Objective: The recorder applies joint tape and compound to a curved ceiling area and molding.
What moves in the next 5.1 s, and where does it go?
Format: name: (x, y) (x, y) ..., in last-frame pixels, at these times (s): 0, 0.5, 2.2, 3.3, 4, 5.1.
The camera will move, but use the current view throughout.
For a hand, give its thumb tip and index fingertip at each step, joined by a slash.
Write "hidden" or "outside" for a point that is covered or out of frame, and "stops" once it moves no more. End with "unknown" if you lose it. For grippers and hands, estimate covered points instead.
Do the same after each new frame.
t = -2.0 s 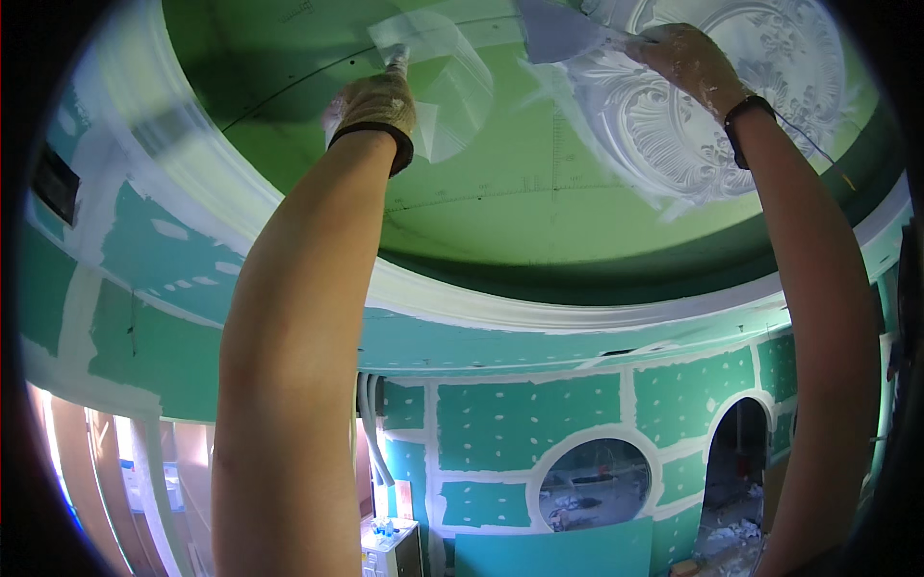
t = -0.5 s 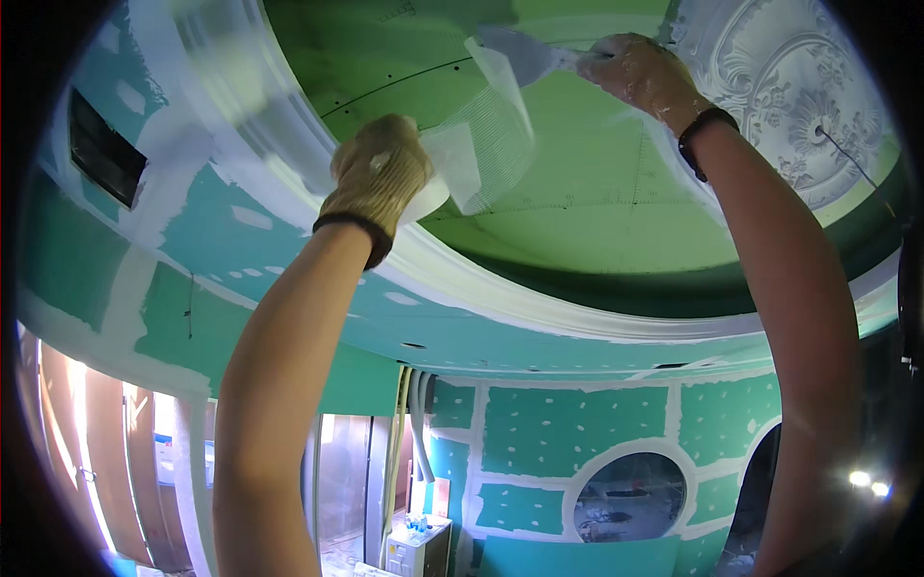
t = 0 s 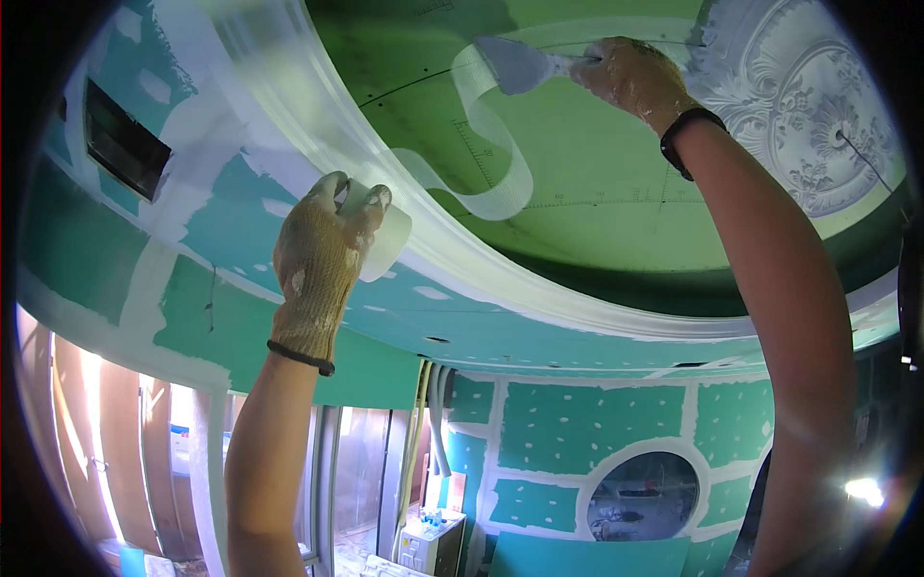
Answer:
roll of white mesh joint tape: (375, 238) (380, 294) (373, 231) (383, 217) (398, 205) (408, 207)
wide metal putty knife: (523, 66) (482, 78) (578, 292) (530, 440) (578, 356) (406, 112)
left hand: (383, 194)/(343, 187) (388, 274)/(338, 239) (381, 207)/(348, 210) (393, 179)/(361, 201) (404, 226)/(385, 215) (423, 209)/(407, 203)
right hand: (574, 70)/(596, 59) (528, 82)/(554, 70) (625, 327)/(633, 318) (582, 488)/(581, 470) (628, 407)/(628, 392) (458, 114)/(464, 100)

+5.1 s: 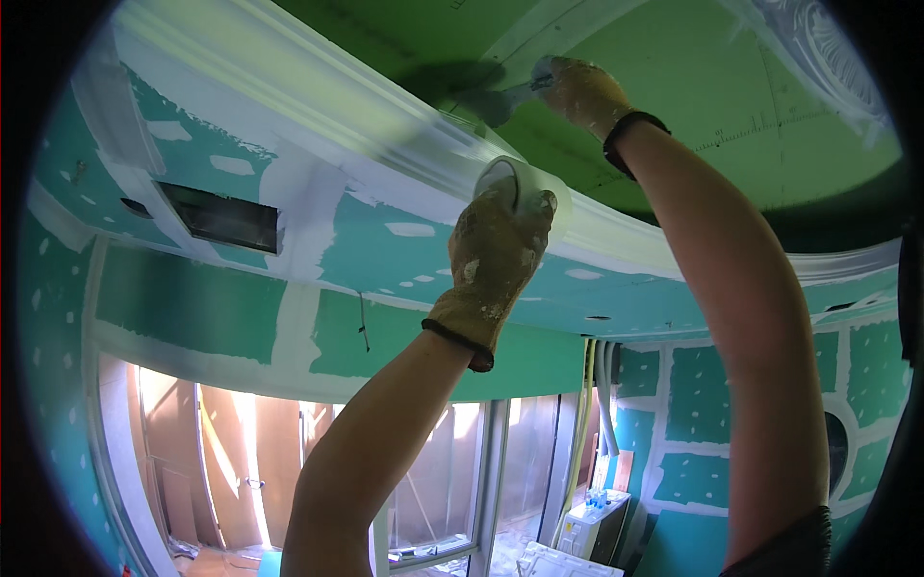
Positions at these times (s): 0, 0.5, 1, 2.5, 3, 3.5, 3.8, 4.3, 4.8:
roll of white mesh joint tape: (528, 199) (531, 183) (538, 185) (484, 112) (508, 141) (497, 171) (494, 178) (505, 133) (527, 151)
left hand: (543, 197)/(526, 195) (538, 165)/(523, 173) (543, 223)/(540, 197) (486, 47)/(483, 56) (502, 109)/(494, 101) (464, 225)/(466, 185) (445, 209)/(453, 178) (500, 142)/(488, 136) (520, 102)/(499, 109)
right hand: (545, 90)/(544, 74) (529, 100)/(534, 85) (526, 98)/(534, 81) (528, 99)/(527, 88) (490, 98)/(486, 85) (514, 113)/(526, 81) (518, 107)/(523, 74) (510, 108)/(513, 83) (521, 92)/(524, 82)

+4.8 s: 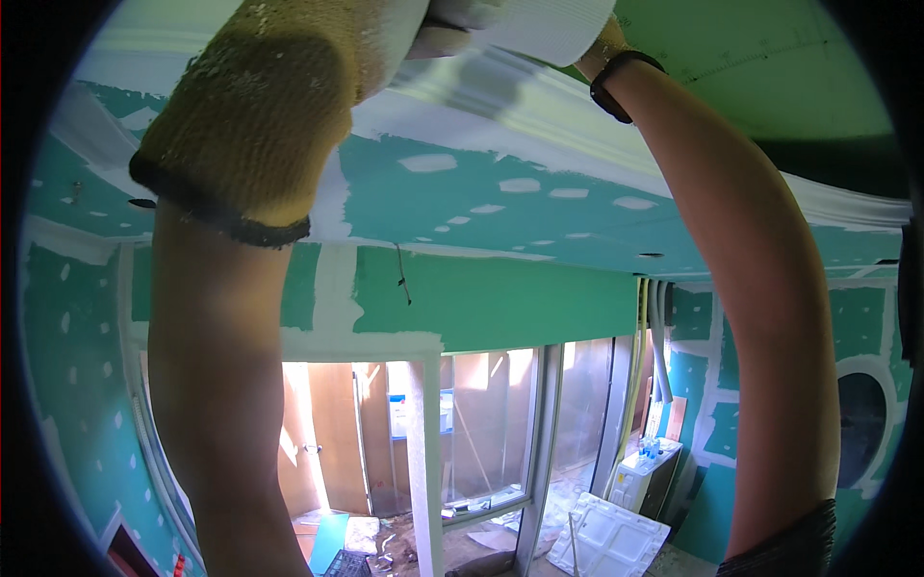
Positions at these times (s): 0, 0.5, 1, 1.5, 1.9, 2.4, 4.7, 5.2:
roll of white mesh joint tape: (534, 25) (508, 45) (522, 75) (510, 120) (515, 122) (506, 119) (332, 158) (413, 457)
wide metal putty knife: hidden hidden hidden (478, 9) (480, 14) (480, 13) hidden (607, 72)
left hand: outside (442, 19)/(435, 49) (495, 40)/(480, 74) (485, 112)/(473, 112) (488, 128)/(481, 117) (473, 121)/(449, 125) (194, 331)/(201, 247) (430, 489)/(397, 460)
right hand: outside outside outside outside outside outside (505, 33)/(515, 28) (671, 76)/(672, 68)

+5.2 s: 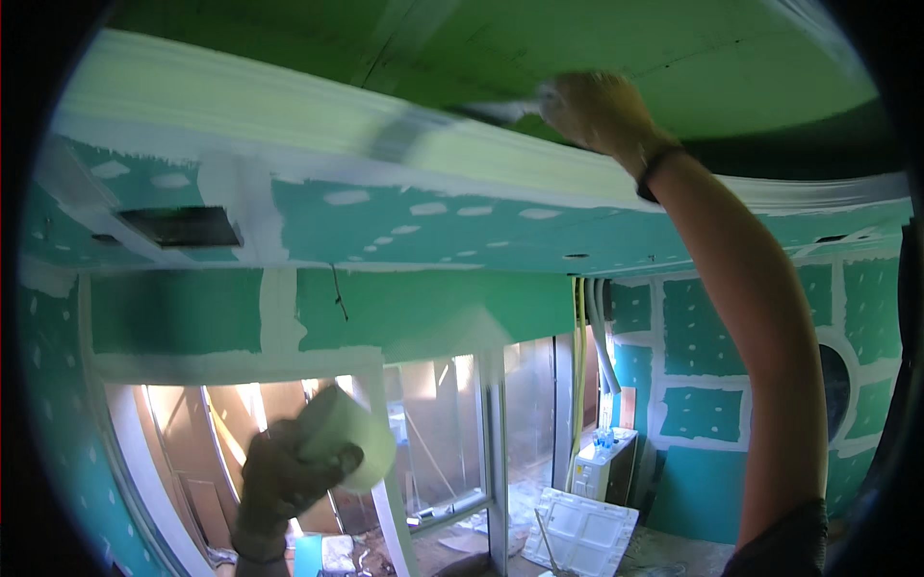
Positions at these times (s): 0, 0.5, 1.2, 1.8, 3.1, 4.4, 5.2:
roll of white mesh joint tape: (351, 437) hidden hidden hidden hidden outside outside
wide metal putty knife: (502, 111) (710, 331) hidden hidden hidden hidden outside
left hand: (364, 460)/(341, 442) (419, 536)/(413, 536) outside outside outside outside outside
right hand: (560, 108)/(564, 99) (746, 380)/(749, 373) outside unknown

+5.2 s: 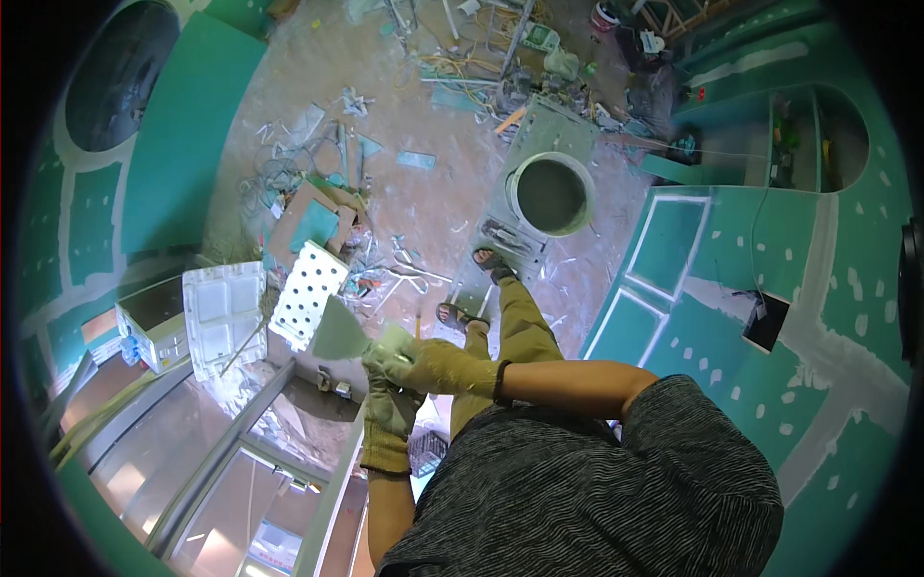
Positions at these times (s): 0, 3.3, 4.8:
roll of white mesh joint tape: (393, 349) (588, 440) (547, 456)
wide metal putty knife: (344, 335) (558, 456) (518, 474)
white bucket of joint compound: (550, 195) (428, 304) (447, 382)
left hand: (364, 361)/(392, 352) (578, 440)/(586, 440) (541, 458)/(555, 455)
right hand: (388, 365)/(410, 360) (456, 325)/(469, 302) (422, 185)/(428, 181)

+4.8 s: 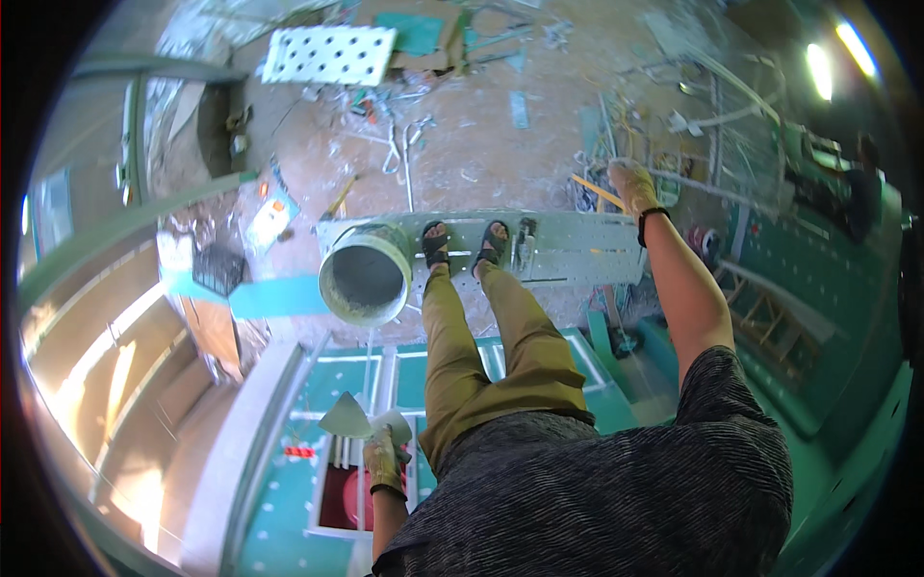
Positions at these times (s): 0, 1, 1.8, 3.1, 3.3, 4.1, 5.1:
roll of white mesh joint tape: (391, 430) (363, 319) (265, 189) (647, 243) (675, 251) (746, 250) (812, 266)
wide metal putty knife: (348, 418) (321, 280) (223, 147) (662, 188) (692, 198) (759, 208) (834, 295)
left hand: (387, 428)/(396, 435) (360, 311)/(356, 326) (280, 196)/(280, 210) (653, 243)/(631, 257) (681, 253)/(660, 265) (750, 260)/(734, 258) (802, 284)/(807, 260)
right hand: (609, 169)/(609, 171) (579, 393)/(577, 396) (637, 458)/(633, 460) (669, 376)/(665, 377) (673, 382)/(673, 384) (725, 300)/(721, 285) (808, 319)/(809, 314)

